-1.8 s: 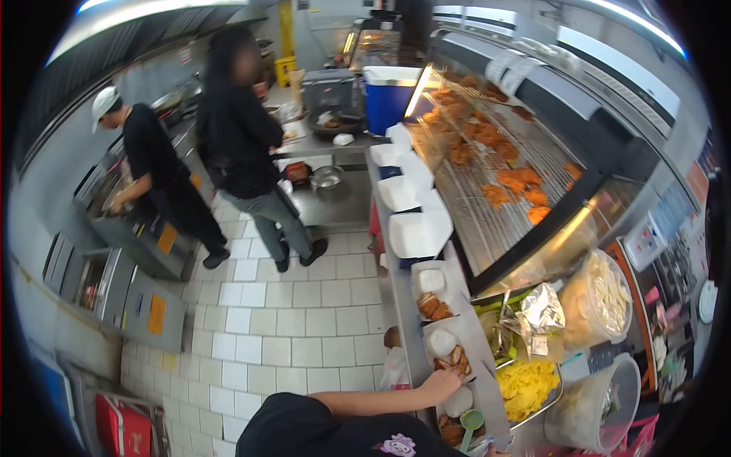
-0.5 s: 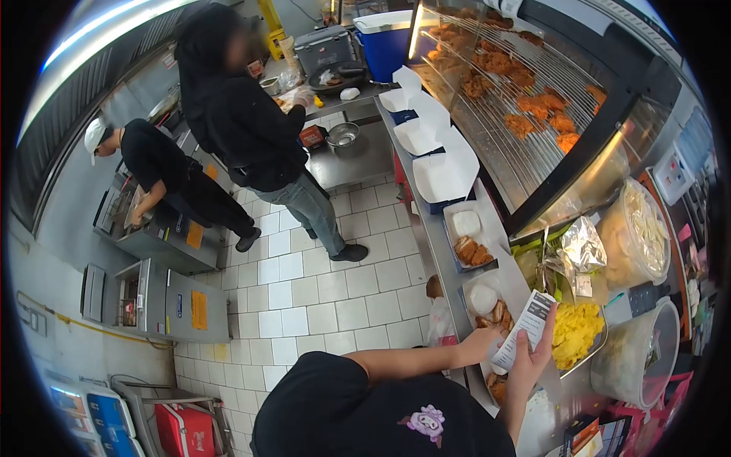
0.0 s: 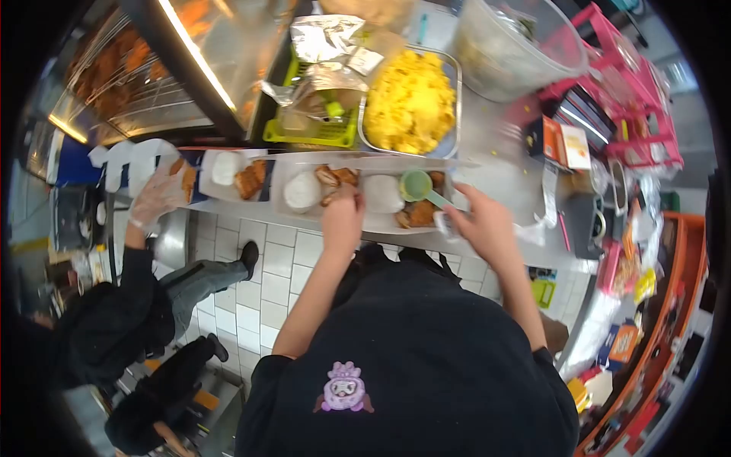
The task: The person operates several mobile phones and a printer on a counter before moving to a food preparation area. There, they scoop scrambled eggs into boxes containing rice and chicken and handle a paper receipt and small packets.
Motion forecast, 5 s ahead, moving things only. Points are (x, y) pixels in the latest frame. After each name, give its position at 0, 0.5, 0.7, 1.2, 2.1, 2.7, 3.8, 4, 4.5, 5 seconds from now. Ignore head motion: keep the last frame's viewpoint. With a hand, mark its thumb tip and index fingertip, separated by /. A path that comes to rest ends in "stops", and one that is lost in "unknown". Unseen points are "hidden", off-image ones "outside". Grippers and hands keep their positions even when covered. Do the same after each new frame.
long paper receipt: (444, 224) (492, 214) (538, 181) (525, 199) (423, 205) (406, 204) (331, 221) (398, 169) (380, 178) (403, 187)
green plastic scoop: (421, 189) (488, 157) (534, 125) (528, 162) (515, 177) (515, 177) (513, 137) (460, 116) (427, 124) (424, 131)
takeaway box with rice and sliced chicken: (318, 189) (324, 190) (344, 200) (344, 207) stops
takeaway box with rice and fried chicken: (402, 200) (402, 200) (402, 200) (402, 200) (402, 200) (442, 208) (461, 210) stops
left hand: (362, 196)/(356, 197) (368, 200)/(361, 202) (387, 209)/(380, 209) (500, 209)/(497, 198) (401, 168)/(414, 145) (375, 165)/(391, 138) (353, 207)/(349, 195) (405, 183)/(397, 173) (398, 133)/(397, 126) (424, 166)/(419, 153)
right hand: (454, 210)/(459, 197) (496, 196)/(500, 195) (541, 163)/(542, 167) (526, 190)/(523, 182) (453, 254)/(449, 256) (477, 211)/(483, 189) (524, 164)/(524, 157) (494, 132)/(486, 121) (454, 142)/(452, 141) (445, 154)/(444, 152)

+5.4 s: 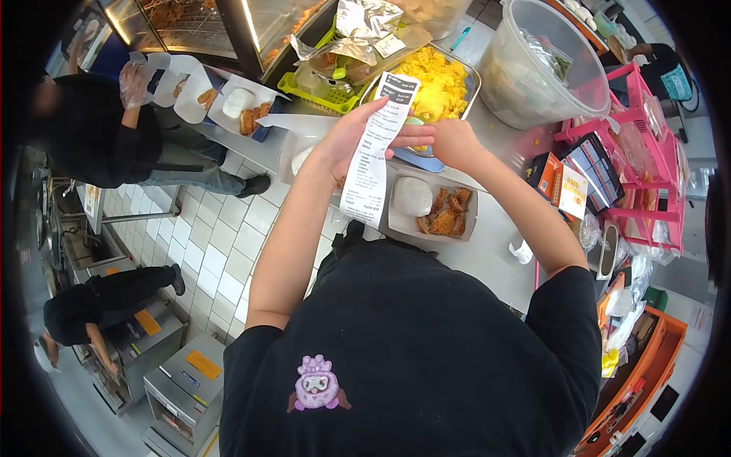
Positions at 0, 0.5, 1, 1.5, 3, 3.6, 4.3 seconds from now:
long paper receipt: (376, 149) (382, 148) (363, 143) (380, 190) (394, 196) (394, 195) (314, 158)
green plastic scoop: (415, 123) (420, 145) (428, 132) (413, 134) (440, 226) (442, 226) (426, 176)
takeaway box with rice and sliced chicken: (302, 158) (302, 158) (302, 158) (302, 158) (302, 158) (302, 158) (330, 166)
left hand: (387, 96)/(415, 114) (386, 93)/(420, 104) (368, 159)/(374, 159) (382, 191)/(387, 187) (396, 212)/(387, 202) (397, 211)/(388, 202) (315, 172)/(303, 156)
right hand: (437, 144)/(436, 144) (443, 143)/(440, 145) (453, 147)/(450, 146) (432, 142)/(429, 137) (462, 257)/(455, 239) (466, 251)/(460, 239) (440, 204)/(440, 201)

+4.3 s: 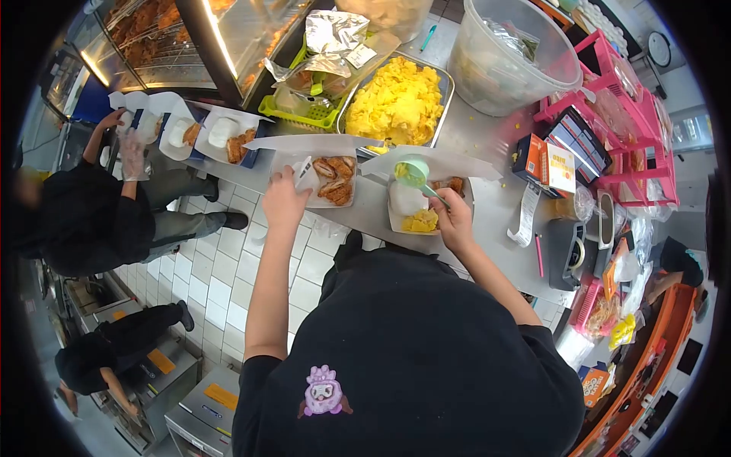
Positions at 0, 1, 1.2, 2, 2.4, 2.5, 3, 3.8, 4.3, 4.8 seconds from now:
long paper receipt: (304, 175) (345, 186) (267, 192) (272, 204) (283, 206) (282, 204) (378, 192) (405, 175) (289, 189) (317, 178)
green plastic scoop: (415, 176) (492, 193) (395, 124) (404, 145) (392, 141) (389, 137) (413, 137) (403, 142) (425, 113) (365, 191)
takeaway box with rice and sliced chicken: (320, 181) (310, 179) (310, 179) (310, 179) (310, 179) (310, 179) (310, 179) (310, 179) (343, 186) (314, 188)
takeaway box with rice and fried chicken: (427, 205) (481, 210) stops
left hand: (306, 189)/(292, 174) (355, 200)/(344, 191) (276, 198)/(268, 196) (282, 200)/(277, 199) (294, 208)/(290, 206) (295, 209)/(291, 208) (377, 205)/(374, 197) (411, 191)/(414, 185) (305, 201)/(303, 194) (315, 200)/(303, 183)
right hand: (432, 201)/(432, 198) (500, 218)/(503, 208) (420, 146)/(415, 142) (429, 156)/(426, 154) (408, 144)/(404, 143) (408, 138)/(405, 142) (437, 151)/(435, 153) (413, 138)/(410, 142) (440, 113)/(435, 116) (393, 189)/(389, 194)

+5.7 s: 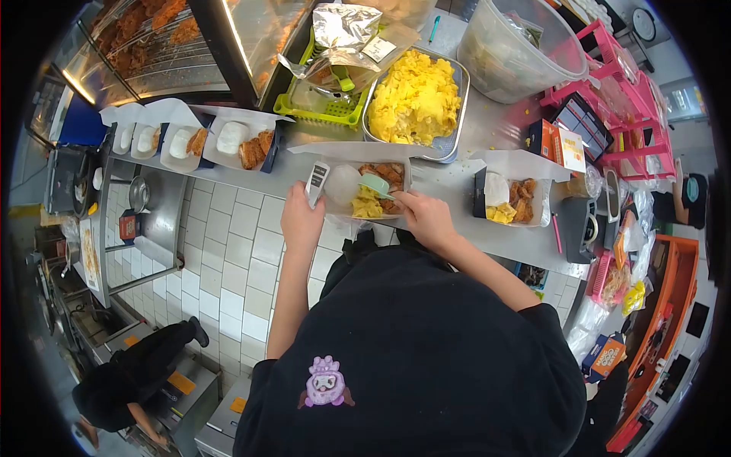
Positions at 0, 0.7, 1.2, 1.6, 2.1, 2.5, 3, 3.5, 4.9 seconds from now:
long paper receipt: (316, 183) (312, 179) (359, 190) (412, 196) (507, 222) (507, 222) (511, 215) (517, 206) (595, 194)
green plastic scoop: (375, 185) (445, 125) (445, 143) stops
takeaway box with rice and sliced chicken: (363, 190) (361, 186) (399, 197) (429, 197) (444, 197) (440, 195) (438, 195) (432, 195) (432, 195)
takeaway box with rice and fried chicken: (511, 199) (511, 199) (507, 197) (511, 209) (519, 205) (518, 204) (519, 207) (528, 209) (528, 209)
left hand: (323, 197)/(306, 190) (316, 191)/(304, 177) (367, 199)/(355, 183) (420, 202)/(407, 195) (507, 232)/(499, 226) (507, 227)/(500, 221) (507, 220)/(502, 217) (519, 175)/(521, 170) (602, 180)/(594, 170)
right hand: (403, 206)/(397, 197) (476, 144)/(469, 144) (551, 213)/(559, 210) (550, 224)/(550, 226) (508, 205)/(515, 190) (532, 203)/(532, 193) (555, 211)/(556, 211) (527, 232)/(515, 233) (580, 281)/(569, 267)

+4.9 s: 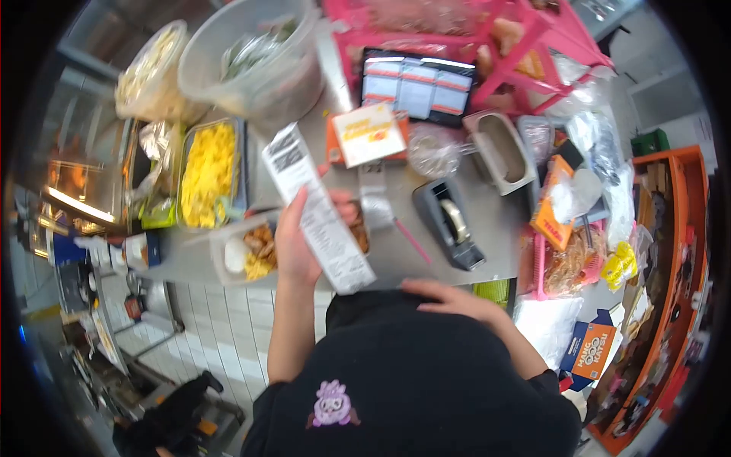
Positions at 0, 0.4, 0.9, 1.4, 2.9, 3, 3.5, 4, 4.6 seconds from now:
long paper receipt: (318, 209) (283, 242) (284, 248) (272, 265) (271, 278) (272, 273) (262, 281) (223, 293) (214, 317)
small brown sauce packet: hidden (572, 9) (538, 6) (536, 5) hidden hidden outside (357, 18) hidden
small dark sauce packet: hidden outside outside outside outside outside outside (323, 38) (229, 247)
left hand: (301, 190)/(321, 168) (264, 226)/(274, 206) (264, 235)/(274, 217) (252, 256)/(258, 237) (249, 270)/(256, 250) (250, 267)/(258, 248) (244, 274)/(251, 256) (217, 293)/(222, 276) (200, 311)/(207, 295)
right hand: (421, 311)/(413, 290) (538, 179)/(536, 198) outside outside outside outside outside outside/(294, 0) (213, 256)/(219, 243)

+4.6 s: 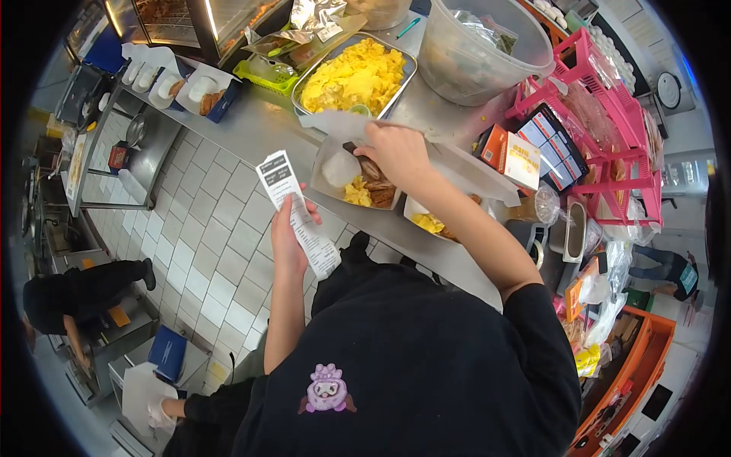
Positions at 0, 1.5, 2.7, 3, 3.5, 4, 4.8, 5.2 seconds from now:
long paper receipt: (297, 215) (341, 163) (397, 126) (443, 148) (511, 200) (536, 215) (568, 224) (577, 262)
left hand: (288, 197)/(304, 186) (314, 131)/(357, 130) (390, 112)/(421, 120) (435, 131)/(465, 139) (508, 185)/(526, 189) (539, 203)/(548, 204) (574, 217)/(574, 217) (582, 259)/(581, 251)
right hand: (362, 153)/(377, 147) (473, 173)/(480, 175) (457, 251)/(458, 259) (489, 260)/(487, 261) (542, 283)/(543, 274) (532, 273)/(532, 267) (573, 320)/(573, 322) (610, 373)/(613, 370)

